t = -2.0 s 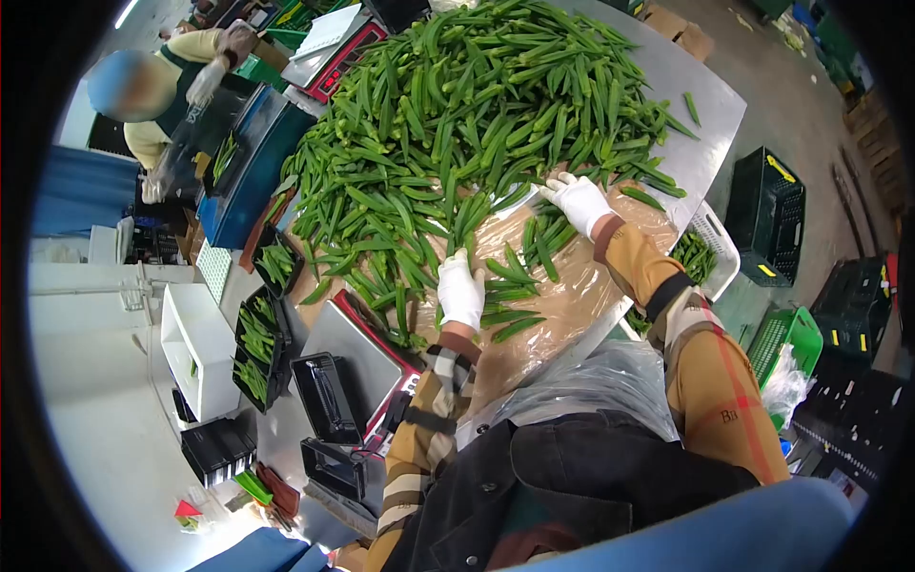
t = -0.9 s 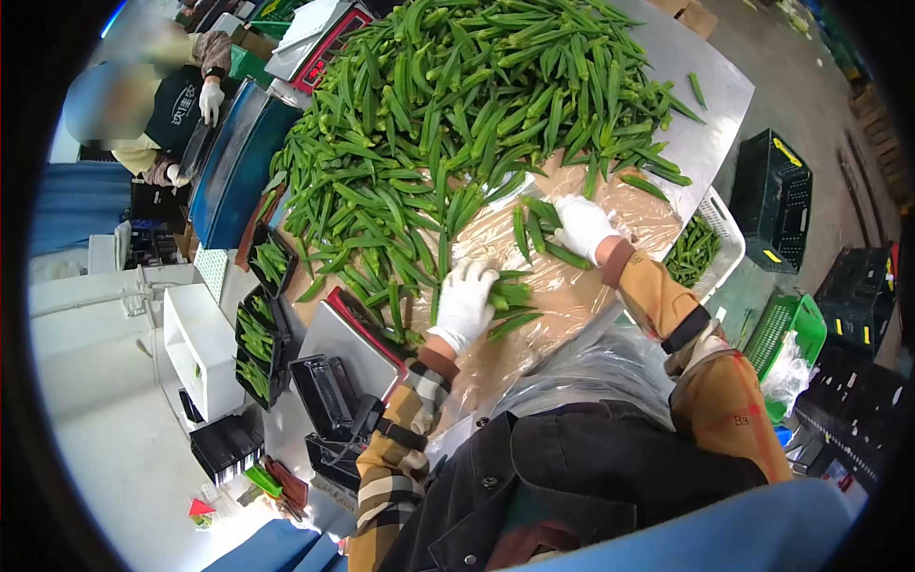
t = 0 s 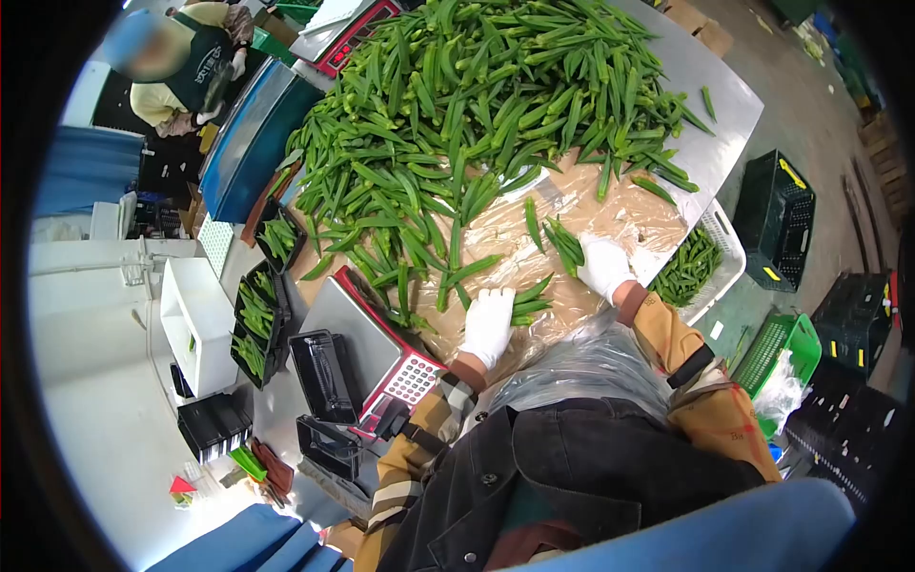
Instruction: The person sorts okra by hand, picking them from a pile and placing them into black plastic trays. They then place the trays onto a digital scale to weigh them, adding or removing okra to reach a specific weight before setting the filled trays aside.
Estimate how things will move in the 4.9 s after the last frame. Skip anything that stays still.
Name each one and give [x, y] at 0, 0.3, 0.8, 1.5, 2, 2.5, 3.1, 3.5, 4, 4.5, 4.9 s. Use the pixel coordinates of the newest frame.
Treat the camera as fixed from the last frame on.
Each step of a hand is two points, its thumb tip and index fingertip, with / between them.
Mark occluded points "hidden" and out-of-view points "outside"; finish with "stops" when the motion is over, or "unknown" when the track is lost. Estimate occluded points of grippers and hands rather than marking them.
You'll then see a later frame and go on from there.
black plastic tray: [323, 375] [323, 375] [323, 375] [323, 375] [323, 375] [323, 375] [323, 375] [281, 277] [272, 242] [282, 231] [282, 231]
bunch of okra pods: [546, 275] [505, 277] [325, 360] [308, 382] [308, 382] [308, 382] [308, 382] [270, 282] [267, 241] [283, 229] [283, 229]
single okra pod: hidden hidden hidden hidden hidden [324, 410] [321, 442] [274, 331] [287, 376] [303, 418] [315, 445]
left hand: [507, 314]/[507, 298] [509, 307]/[495, 275] [335, 388]/[324, 360] [303, 440]/[303, 431] [323, 420]/[310, 415] [325, 407]/[314, 404] [320, 429]/[327, 430] [290, 331]/[292, 329] [282, 273]/[282, 273] [277, 284]/[279, 281] [313, 434]/[316, 437]
right hand: [579, 264]/[583, 248] [524, 304]/[518, 281] [338, 394]/[330, 356] [505, 313]/[500, 313] [502, 309]/[496, 311] unknown

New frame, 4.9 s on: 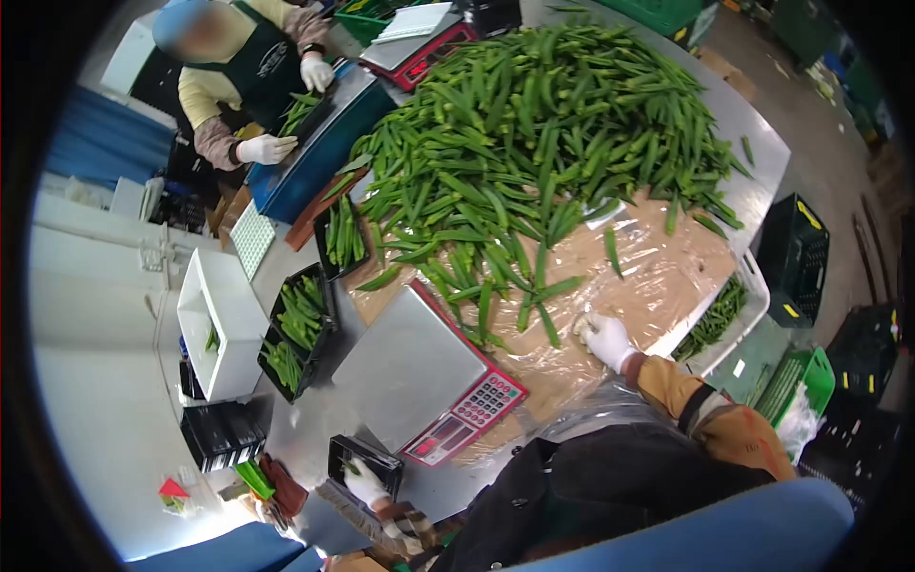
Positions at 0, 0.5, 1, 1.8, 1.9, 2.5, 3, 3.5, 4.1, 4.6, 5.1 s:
black plastic tray: [363, 468] [367, 463] [327, 481] [378, 395] stops
single okra pod: [352, 468] [372, 465] [357, 492] [460, 332] hidden hidden hidden hidden hidden hidden hidden
bunch of okra pods: hidden hidden hidden hidden hidden [494, 260] [471, 279] [489, 295] [518, 321] [425, 378] [380, 394]
left hand: [353, 455]/[353, 460] [377, 457]/[377, 458] [360, 490]/[351, 489] [471, 330]/[456, 316] [490, 308]/[472, 298] [505, 262]/[480, 255] [506, 274]/[494, 261] [503, 306]/[484, 287] [511, 326]/[509, 310] [413, 400]/[409, 371] [321, 432]/[323, 415]
right hand: [581, 329]/[580, 328] [582, 330]/[579, 333] [561, 278]/[552, 269] [571, 295]/[569, 275] [573, 296]/[571, 277] [504, 240]/[511, 227] [607, 231]/[608, 213] [584, 286]/[589, 264] [548, 318]/[536, 306] [433, 390]/[417, 368] [476, 370]/[463, 372]

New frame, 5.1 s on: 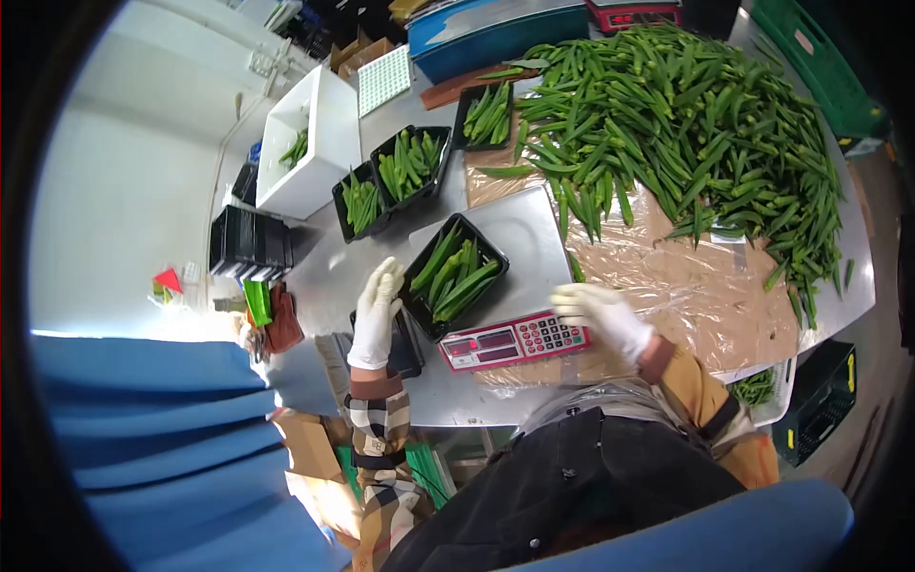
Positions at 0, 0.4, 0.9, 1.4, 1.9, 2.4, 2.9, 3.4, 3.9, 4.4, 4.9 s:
black plastic tray: [453, 275] [453, 275] [451, 277] [471, 144] [527, 136] [476, 117] stops
black plastic tray: [395, 346] [395, 346] [395, 346] [395, 346] [395, 346] [395, 346] [389, 339] [413, 281] [466, 253] stops
bunch of okra pods: [455, 275] [455, 275] [455, 275] [471, 141] [527, 133] [477, 117] stops
left hand: [386, 277]/[393, 263] [372, 332]/[380, 322] [414, 315]/[394, 303] [457, 185]/[456, 178] [503, 162]/[504, 155] [421, 181]/[417, 171] [394, 336]/[403, 338] [417, 308]/[411, 299] [489, 290]/[478, 269] [725, 164]/[723, 132] [713, 200]/[715, 161]
right hand: [577, 296]/[560, 292] [648, 308]/[638, 308] [648, 306]/[638, 307] [649, 305]/[639, 308] [650, 305]/[639, 308] [652, 303]/[640, 307] [649, 305]/[637, 307] [656, 243]/[657, 235] [755, 364]/[754, 361] [774, 198]/[778, 194] [739, 212]/[751, 176]

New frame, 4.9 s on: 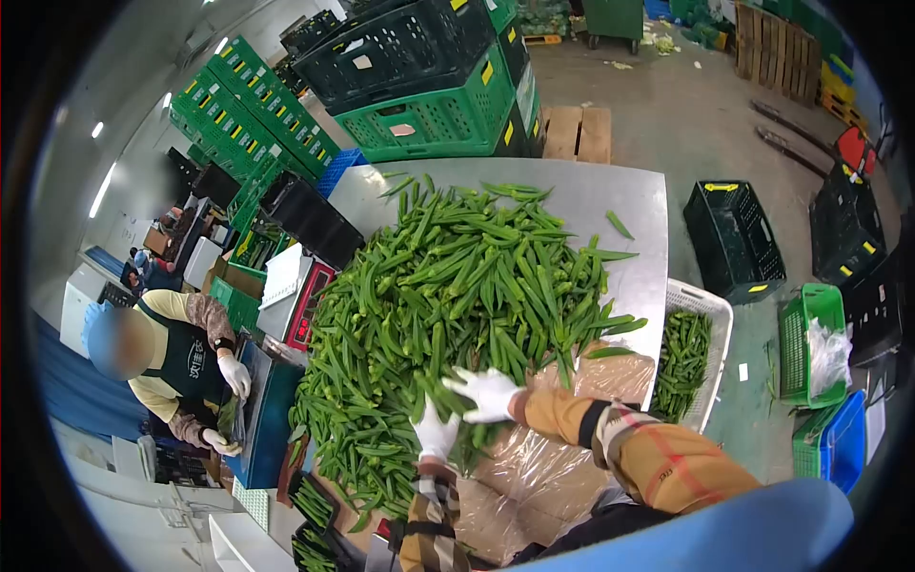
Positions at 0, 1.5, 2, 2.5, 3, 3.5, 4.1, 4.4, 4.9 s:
bunch of okra pods: hidden [512, 528] [510, 528] [517, 524] [516, 510] [467, 506] [462, 506] [491, 481] [510, 510]
left hand: [458, 413]/[428, 388] [482, 550]/[469, 538] [495, 537]/[482, 530] [527, 537]/[509, 525] [532, 519]/[508, 510] [483, 516]/[465, 511] [479, 514]/[458, 508] [495, 499]/[473, 487] [501, 537]/[497, 521]
right hand: [468, 416]/[448, 377] [492, 474]/[489, 468] [500, 479]/[491, 471] [608, 411]/[601, 390] [564, 428]/[550, 417] [553, 436]/[546, 434] [550, 445]/[538, 440] [577, 459]/[587, 438] [542, 503]/[528, 482]

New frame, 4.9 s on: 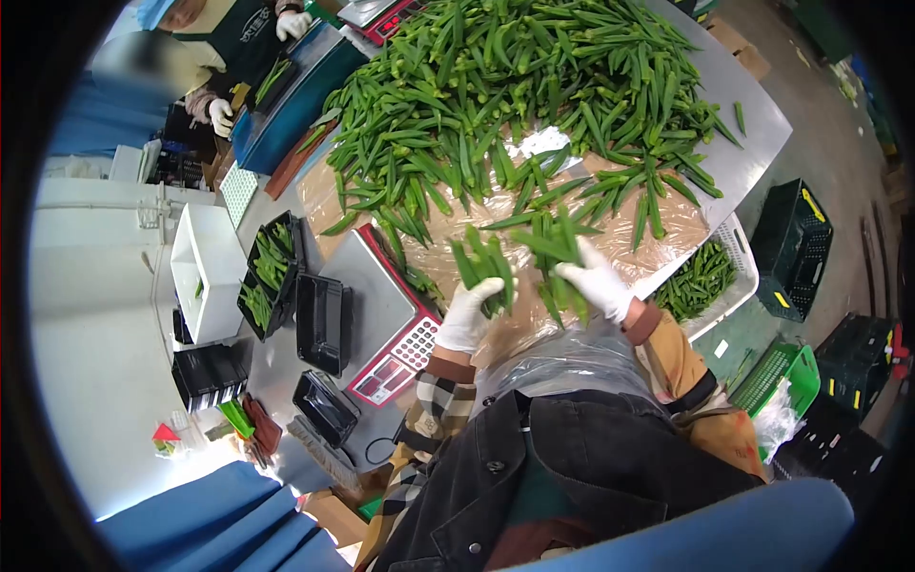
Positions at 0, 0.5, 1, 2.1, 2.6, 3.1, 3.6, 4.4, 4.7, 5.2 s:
black plastic tray: [323, 323] [323, 323] [323, 323] [313, 280] [304, 197] stops
black plastic tray: [326, 406] [326, 406] [326, 406] [326, 406] [326, 405] [325, 404] [326, 405] [319, 334] stops
bunch of okra pods: [518, 262] [340, 300] [321, 324] [313, 278] [303, 197] stops
left hand: [497, 281]/[500, 264] [346, 335]/[333, 300] [288, 370]/[275, 349] [314, 325]/[320, 322] [297, 233]/[304, 228] [326, 392]/[330, 391] [319, 403]/[323, 404] [336, 357]/[326, 347] [361, 322]/[356, 310] [494, 245]/[477, 221]
right hand: [561, 266]/[558, 237] [342, 335]/[344, 298] [428, 282]/[417, 277] [602, 271]/[596, 275] [595, 273]/[590, 275] [542, 180]/[545, 178] [496, 251]/[489, 240] [555, 220]/[552, 216] [567, 197]/[572, 192] [710, 248]/[718, 240]

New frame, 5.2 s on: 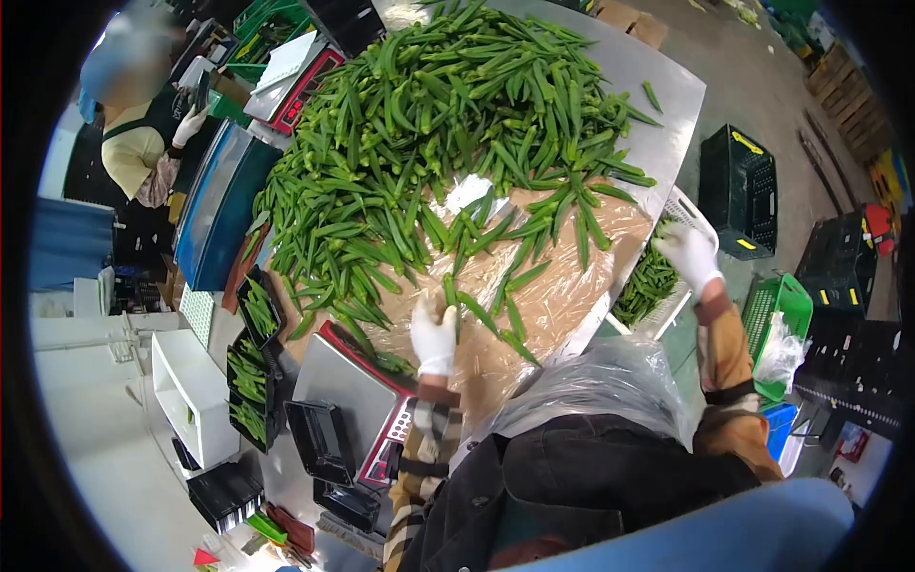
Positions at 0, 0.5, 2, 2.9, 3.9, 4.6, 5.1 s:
bunch of okra pods: [460, 297] [475, 302] [503, 221] [529, 182] [510, 268] [545, 329] [536, 315]
bunch of okra pods: hidden [583, 226] [560, 210] [586, 255] [586, 262] [588, 275] [604, 270]
left hand: [448, 311]/[425, 293] [486, 310]/[466, 300] [499, 230]/[495, 216] [554, 189]/[547, 178] [521, 281]/[509, 261] [533, 325]/[538, 314] [525, 326]/[530, 309]
right hand: [657, 243]/[663, 232] [583, 240]/[593, 224] [580, 222]/[583, 209] [589, 274]/[595, 258] [587, 283]/[585, 269] [587, 295]/[587, 279] [600, 289]/[597, 277]

